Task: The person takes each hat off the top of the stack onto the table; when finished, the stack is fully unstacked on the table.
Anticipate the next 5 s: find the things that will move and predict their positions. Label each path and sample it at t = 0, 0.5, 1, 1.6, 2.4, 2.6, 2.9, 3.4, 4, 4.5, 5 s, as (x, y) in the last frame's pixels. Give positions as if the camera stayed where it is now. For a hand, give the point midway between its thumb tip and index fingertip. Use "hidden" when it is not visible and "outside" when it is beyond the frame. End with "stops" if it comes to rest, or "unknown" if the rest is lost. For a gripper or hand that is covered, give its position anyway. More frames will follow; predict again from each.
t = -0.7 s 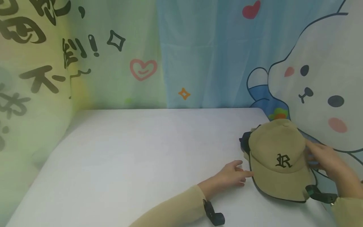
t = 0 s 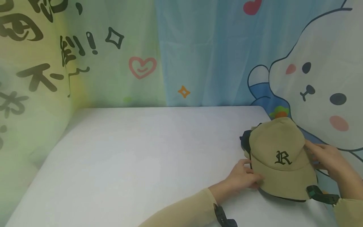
beige cap with letter R: (280, 156) (273, 153) (219, 139) (160, 145) (130, 147) (130, 150) stops
left hand: (260, 168) (251, 160) (201, 147) (147, 152) (118, 158) (117, 160) stops
right hand: (309, 144) (299, 136) (245, 126) (189, 131) (157, 137) (154, 139) (155, 140) (155, 142) (154, 144) (154, 145) (152, 148)

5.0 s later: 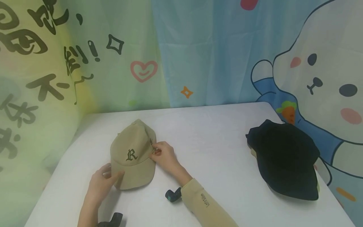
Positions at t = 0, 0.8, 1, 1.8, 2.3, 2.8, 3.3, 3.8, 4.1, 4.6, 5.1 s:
right hand: (157, 149) (156, 151) (156, 150) (156, 151) (156, 151) (156, 151) (155, 150) (157, 149) (169, 141) (180, 138) (183, 141)

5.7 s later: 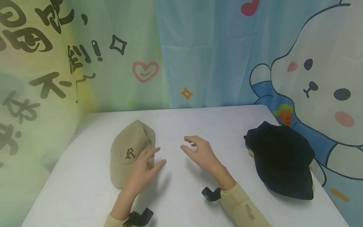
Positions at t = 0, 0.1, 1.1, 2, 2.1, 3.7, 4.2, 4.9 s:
plain black cap: (282, 159) (282, 159) (282, 159) (282, 160) (282, 160) (277, 152) (244, 141) (194, 140)
left hand: (169, 153) (173, 151) (235, 147) (262, 163) (264, 164) (257, 154) (227, 145) (183, 147)
right hand: (188, 141) (193, 138) (274, 128) (312, 143) (312, 144) (305, 135) (268, 124) (218, 123)

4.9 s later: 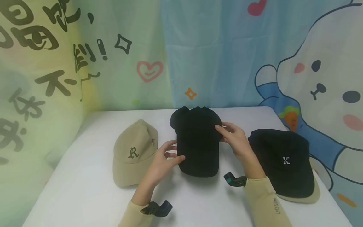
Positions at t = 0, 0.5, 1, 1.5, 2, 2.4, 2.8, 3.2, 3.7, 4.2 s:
plain black cap: (197, 141) (187, 145) (184, 148) (182, 150) (180, 150) stops
left hand: (186, 147) (177, 152) (174, 155) stops
right hand: (222, 124) (211, 128) (207, 131) (204, 132) (202, 134) (201, 136) stops

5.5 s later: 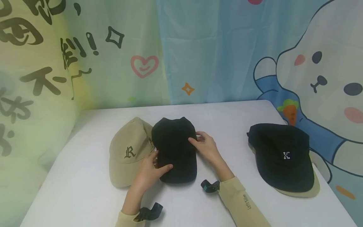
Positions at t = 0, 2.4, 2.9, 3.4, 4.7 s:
black cap with letter K: (282, 156) (282, 156) (284, 158) (284, 156) (257, 137)
left hand: (170, 156) (253, 159) (264, 162) (271, 165) (236, 143)

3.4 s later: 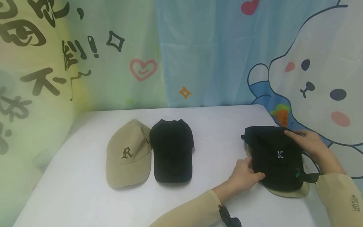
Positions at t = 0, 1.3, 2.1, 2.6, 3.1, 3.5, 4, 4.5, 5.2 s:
black cap with letter K: (276, 157) (250, 139) (222, 146) (218, 151) stops
left hand: (264, 165) (231, 143) (206, 149) (206, 156) (207, 157) stops
right hand: (294, 132) (274, 115) (243, 122) (237, 128) (237, 129) (236, 130) (235, 131) stops

